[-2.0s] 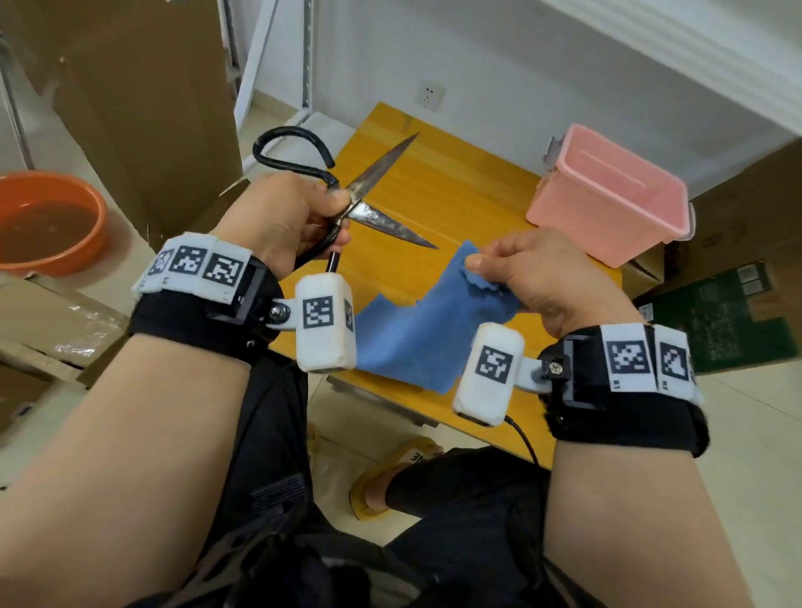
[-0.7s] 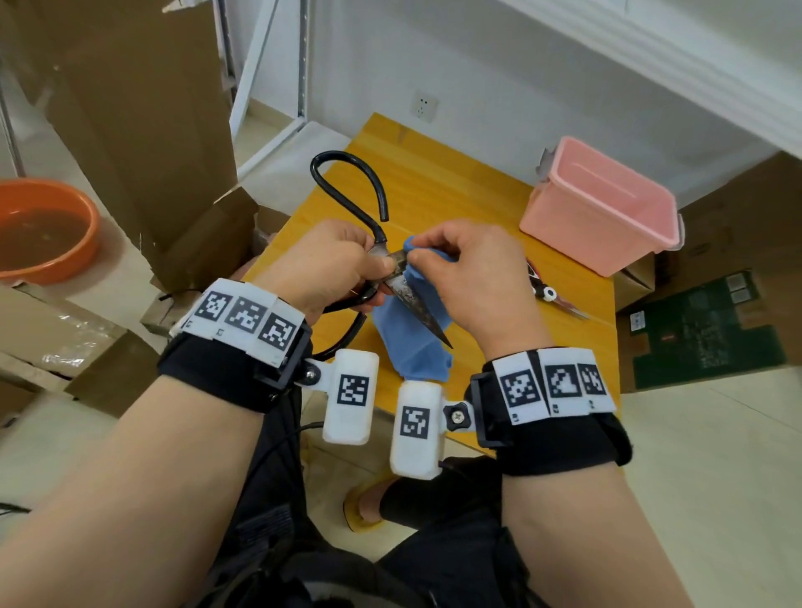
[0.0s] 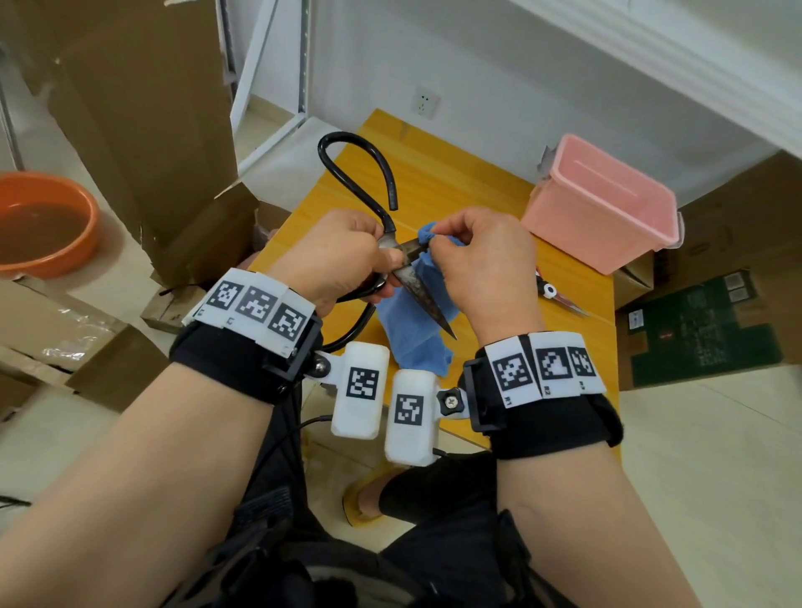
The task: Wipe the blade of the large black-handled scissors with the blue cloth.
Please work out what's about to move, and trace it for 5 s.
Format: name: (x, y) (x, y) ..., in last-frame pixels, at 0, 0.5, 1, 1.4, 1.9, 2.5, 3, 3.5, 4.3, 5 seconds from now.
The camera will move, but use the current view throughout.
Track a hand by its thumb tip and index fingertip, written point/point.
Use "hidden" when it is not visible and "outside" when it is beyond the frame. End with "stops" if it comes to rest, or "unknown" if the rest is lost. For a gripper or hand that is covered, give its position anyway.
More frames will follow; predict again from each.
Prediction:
large black-handled scissors: (397, 258) (388, 246) (396, 251) (406, 258) (403, 253) (406, 245) (408, 246) (408, 245) (423, 254) (426, 244)
blue cloth: (415, 323) (405, 318) (407, 321) (414, 320) (413, 321) (418, 317) (446, 295) (423, 304) (429, 312) (426, 302)
left hand: (392, 256)/(387, 260) (389, 248)/(384, 256) (398, 256)/(386, 259) (402, 261)/(398, 263) (404, 261)/(400, 267) (407, 252)/(406, 257) (402, 244)/(406, 258) (407, 251)/(404, 259) (422, 258)/(421, 261) (425, 251)/(421, 253)
right hand: (442, 235)/(432, 232) (404, 247)/(400, 240) (411, 247)/(417, 245) (433, 241)/(444, 244) (420, 250)/(435, 250) (427, 242)/(445, 245) (482, 224)/(501, 224) (440, 240)/(455, 232) (461, 227)/(486, 242) (454, 224)/(492, 213)

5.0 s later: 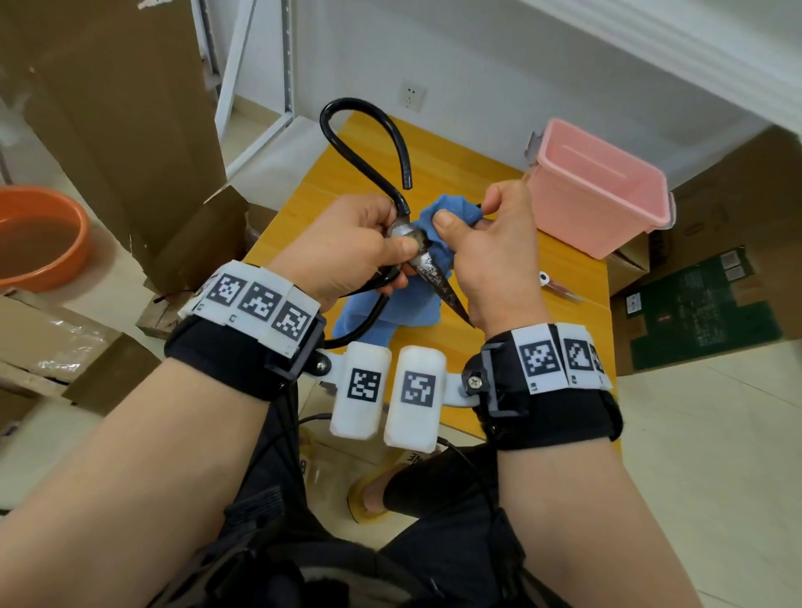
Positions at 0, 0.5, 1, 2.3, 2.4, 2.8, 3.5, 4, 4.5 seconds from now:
blue cloth: (411, 295) (413, 289) (418, 298) (423, 299) (423, 298) (419, 294) (430, 282) (430, 280) (418, 297)
left hand: (408, 243)/(404, 245) (409, 241)/(409, 246) (417, 242)/(412, 247) (411, 247)/(406, 251) (410, 245)/(405, 249) (409, 236)/(409, 243) (399, 232)/(403, 245) (394, 230)/(398, 241) (398, 240)/(400, 248)
right hand: (435, 214)/(472, 200) (414, 212)/(465, 184) (451, 199)/(481, 190) (459, 203)/(495, 181) (465, 196)/(499, 177) (444, 197)/(494, 155) (490, 162)/(526, 138) (476, 178)/(480, 174) (445, 204)/(451, 189)

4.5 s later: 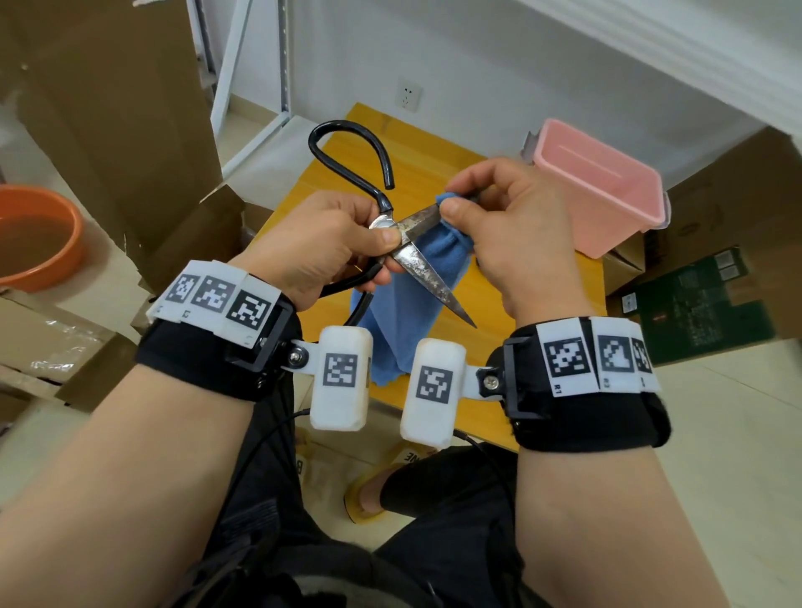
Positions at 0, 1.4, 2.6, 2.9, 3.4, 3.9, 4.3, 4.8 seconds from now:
blue cloth: (414, 295) (413, 299) (435, 251) (457, 260) (433, 276) (422, 286) (437, 273) (445, 269)
left hand: (393, 237)/(395, 246) (404, 239)/(398, 247) (383, 234)/(385, 243) (384, 229)/(383, 239) (385, 227)/(383, 233) (389, 237)/(383, 242) stops
right hand: (441, 202)/(446, 187) (459, 210)/(480, 170) (463, 194)/(481, 169) (467, 181)/(476, 166) (459, 186)/(453, 184) (442, 190)/(438, 188) (460, 189)/(458, 186) (465, 182)/(467, 181)

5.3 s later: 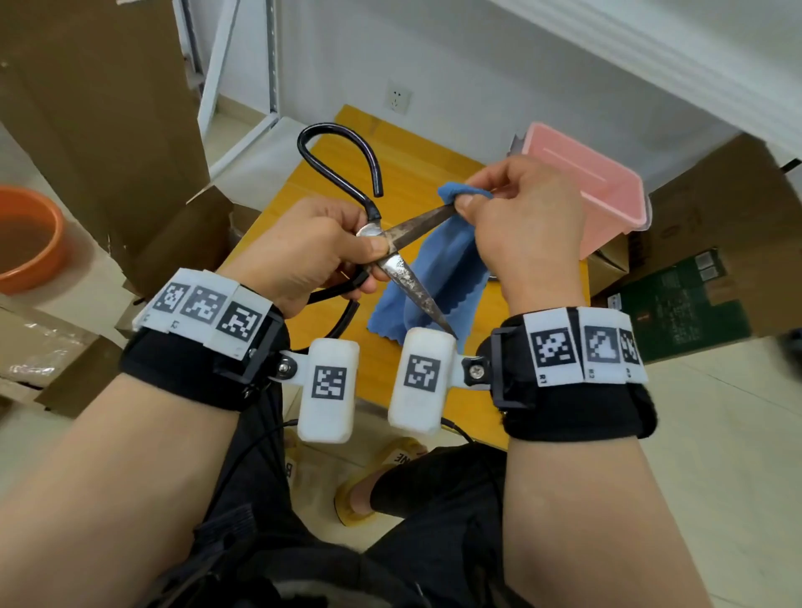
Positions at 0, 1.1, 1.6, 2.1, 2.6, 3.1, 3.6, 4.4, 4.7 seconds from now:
large black-handled scissors: (381, 239) (375, 219) (372, 228) (376, 234) (377, 238) (376, 232) (378, 238) (369, 233) (359, 233)
blue cloth: (442, 270) (394, 292) (391, 302) (395, 301) (411, 285) (421, 276) (433, 273) (430, 271) (386, 306)
left hand: (380, 245)/(379, 255) (374, 225)/(368, 235) (373, 236)/(365, 244) (374, 240)/(368, 249) (374, 244)/(369, 252) (372, 238)/(369, 248) (376, 241)/(376, 254) (369, 238)/(371, 251) (367, 242)/(360, 255)
right hand: (463, 189)/(465, 187) (407, 213)/(403, 197) (401, 216)/(396, 210) (412, 209)/(409, 208) (438, 199)/(435, 197) (447, 193)/(437, 189) (469, 187)/(465, 185) (454, 201)/(456, 191) (380, 229)/(374, 224)

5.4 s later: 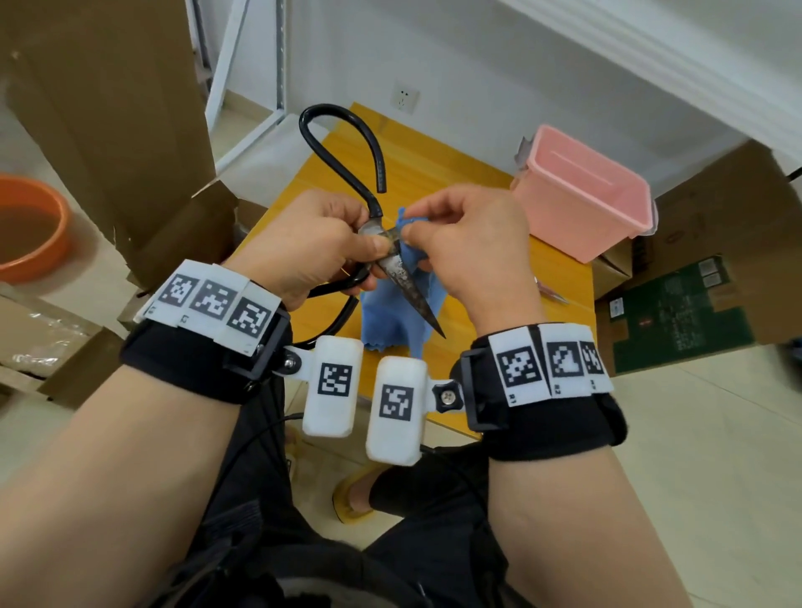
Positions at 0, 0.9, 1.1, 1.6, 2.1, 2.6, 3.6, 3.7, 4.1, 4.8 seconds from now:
large black-handled scissors: (381, 236) (371, 230) (358, 229) (343, 210) (335, 195) (340, 197) (341, 198) (347, 200) (366, 212) (371, 224)
blue cloth: (399, 298) (444, 274) (444, 276) (438, 258) (418, 270) (398, 258) (393, 254) (377, 259) (378, 285) (391, 293)
left hand: (381, 244)/(376, 253) (368, 237)/(364, 248) (358, 231)/(355, 241) (340, 205)/(350, 214) (331, 190)/(352, 196) (342, 194)/(345, 205) (351, 208)/(344, 202) (356, 212)/(352, 208) (372, 224)/(358, 223) (369, 238)/(364, 224)
right hand: (403, 225)/(402, 218) (490, 210)/(484, 198) (492, 209)/(495, 197) (531, 183)/(530, 177) (469, 187)/(467, 185) (462, 176)/(486, 184) (446, 185)/(452, 175) (413, 196)/(418, 182) (387, 206)/(386, 196) (400, 239)/(394, 237)

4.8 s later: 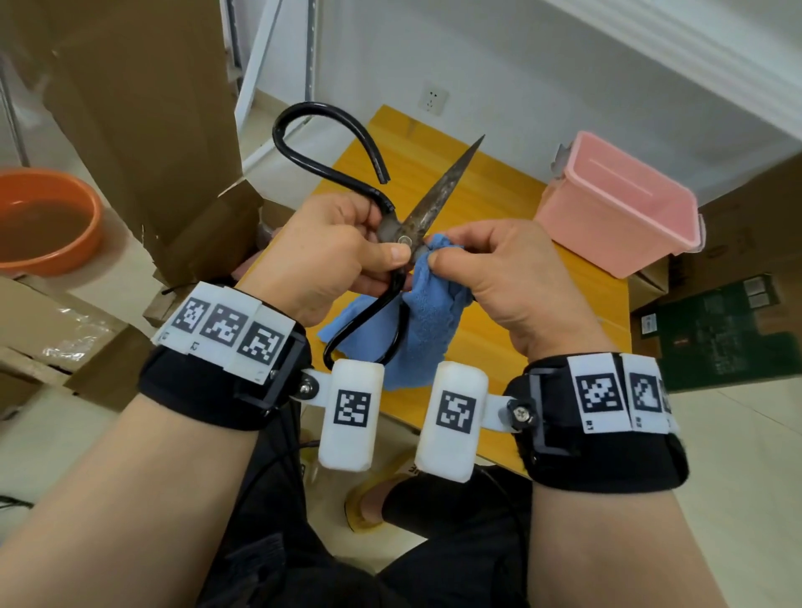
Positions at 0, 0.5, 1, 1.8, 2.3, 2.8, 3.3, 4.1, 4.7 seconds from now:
large black-handled scissors: (402, 239) (404, 244) (393, 234) (357, 234) (342, 225) (378, 226) (415, 239) stops
blue cloth: (420, 313) (423, 317) (422, 331) (425, 329) (466, 284) (441, 297) (451, 316) (447, 329) (452, 325)
left hand: (400, 255)/(394, 239) (401, 259)/(395, 231) (390, 248)/(382, 220) (359, 239)/(358, 238) (347, 228)/(350, 230) (386, 235)/(391, 235) (420, 251)/(410, 243) (414, 250)/(414, 245) (420, 251)/(427, 247)
right hand: (432, 257)/(426, 253) (423, 266)/(425, 257) (433, 271)/(434, 257) (461, 269)/(460, 245) (523, 202)/(555, 194) (454, 244)/(467, 220) (458, 240)/(467, 231) (446, 246)/(453, 239) (455, 246)/(455, 228)

